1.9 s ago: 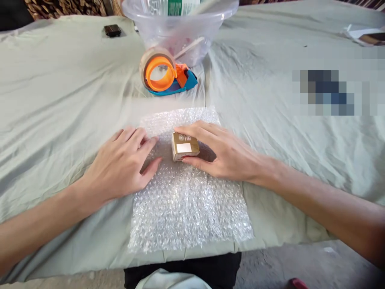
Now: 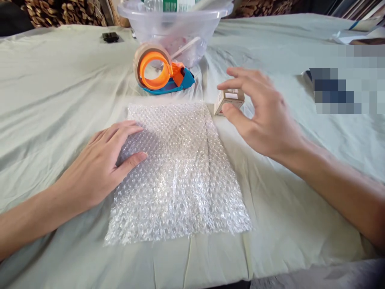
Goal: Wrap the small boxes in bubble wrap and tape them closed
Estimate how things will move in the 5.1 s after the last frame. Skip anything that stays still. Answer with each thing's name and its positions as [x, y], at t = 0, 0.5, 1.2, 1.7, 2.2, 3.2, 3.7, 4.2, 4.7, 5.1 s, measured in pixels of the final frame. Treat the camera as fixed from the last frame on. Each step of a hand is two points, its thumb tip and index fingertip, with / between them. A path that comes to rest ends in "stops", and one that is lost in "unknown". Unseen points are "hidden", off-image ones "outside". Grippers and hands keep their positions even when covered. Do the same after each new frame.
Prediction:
small brown cardboard box: [229, 101] [233, 99] [189, 123] [184, 127] [184, 127] [184, 127] [184, 127] hidden hidden hidden
sheet of bubble wrap: [176, 170] [186, 166] [189, 172] [188, 170] [188, 170] [198, 171] [195, 167] [194, 169] stops
left hand: [143, 150]/[144, 130] [146, 158]/[152, 132] [148, 159]/[153, 133] [146, 159]/[145, 121] [147, 159]/[148, 127] [141, 152]/[158, 136] [162, 120]/[165, 108] [171, 119]/[186, 114] [178, 125]/[199, 133] [181, 123]/[189, 120]
right hand: [225, 106]/[216, 89] [222, 109]/[219, 89] [184, 138]/[182, 112] [204, 115]/[194, 88] [193, 135]/[181, 102] [211, 118]/[213, 97] [205, 115]/[214, 108] [197, 129]/[187, 134] [194, 117]/[195, 111] [190, 117]/[188, 111]

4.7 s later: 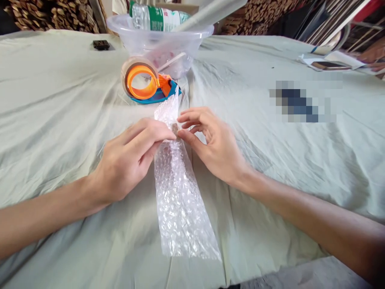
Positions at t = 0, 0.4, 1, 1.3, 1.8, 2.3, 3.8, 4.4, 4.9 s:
sheet of bubble wrap: [179, 181] [179, 180] [177, 177] [178, 179] [179, 185] [179, 185] [158, 176] [151, 136] [155, 130]
left hand: [160, 139]/[179, 146] [164, 136]/[171, 133] [163, 129]/[159, 109] [164, 131]/[159, 100] [170, 137]/[179, 121] [163, 139]/[180, 135] [155, 151]/[172, 129] [168, 143]/[161, 140] [171, 138]/[149, 121]
right hand: [176, 130]/[178, 124] [172, 130]/[173, 122] [174, 136]/[175, 104] [177, 136]/[168, 109] [185, 139]/[163, 133] [180, 137]/[183, 137] [175, 151]/[160, 138] [168, 156]/[171, 146] [160, 154]/[185, 155]

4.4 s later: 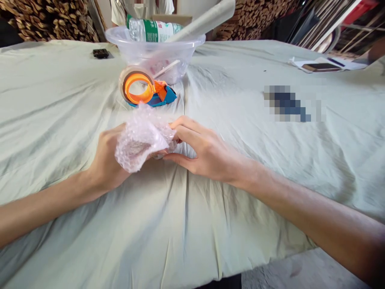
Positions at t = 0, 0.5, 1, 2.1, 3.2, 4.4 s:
sheet of bubble wrap: [146, 138] [149, 132] [155, 140] [160, 144] [160, 146] [164, 152]
left hand: [163, 144]/[157, 142] [165, 140]/[145, 124] [164, 134]/[148, 127] [153, 128]/[150, 130] [168, 162]/[166, 119] [162, 156]/[171, 144]
right hand: [163, 156]/[166, 147] [155, 154]/[178, 155] [159, 153]/[151, 135] [161, 160]/[158, 143] [164, 152]/[158, 136] [175, 155]/[173, 153]

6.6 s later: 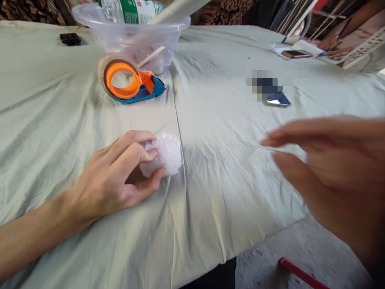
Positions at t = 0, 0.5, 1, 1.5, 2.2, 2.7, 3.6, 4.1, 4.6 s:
sheet of bubble wrap: [164, 155] [163, 154] [164, 152] [166, 153] [164, 154] [164, 153] [157, 156] stops
small piece of clear tape: hidden [156, 112] [152, 119] [150, 107] [153, 132] [156, 134] [153, 140] [153, 144] [151, 143]
left hand: [156, 163]/[152, 166] [159, 163]/[164, 146] [159, 161]/[163, 149] [162, 163]/[161, 149] [164, 164]/[160, 155] [162, 164]/[160, 154] [162, 166]/[145, 136] [158, 147]/[165, 134] [156, 140]/[165, 134]

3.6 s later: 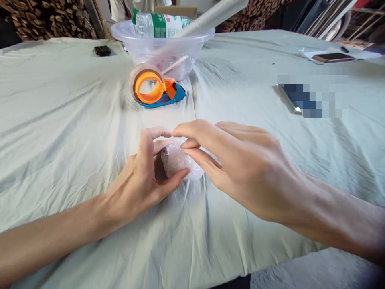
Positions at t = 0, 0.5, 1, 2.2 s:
left hand: [185, 170]/[172, 141] [183, 152]/[189, 139] [181, 145]/[188, 139] [174, 141]/[176, 136]
right hand: [193, 147]/[177, 146] [192, 143]/[174, 145] [191, 145]/[170, 142] [190, 170]/[169, 172]

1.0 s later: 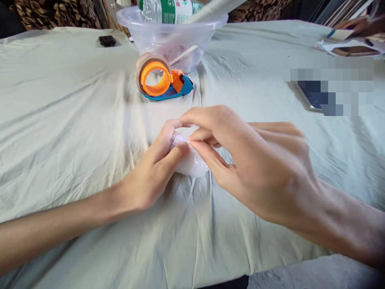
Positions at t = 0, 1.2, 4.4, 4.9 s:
sheet of bubble wrap: [189, 156] [190, 154] [189, 164] [191, 160]
left hand: [189, 139]/[196, 134] [182, 135]/[183, 130] unknown
right hand: [201, 140]/[179, 136] [199, 166]/[177, 167] [222, 141]/[203, 141] [189, 164]/[182, 140]

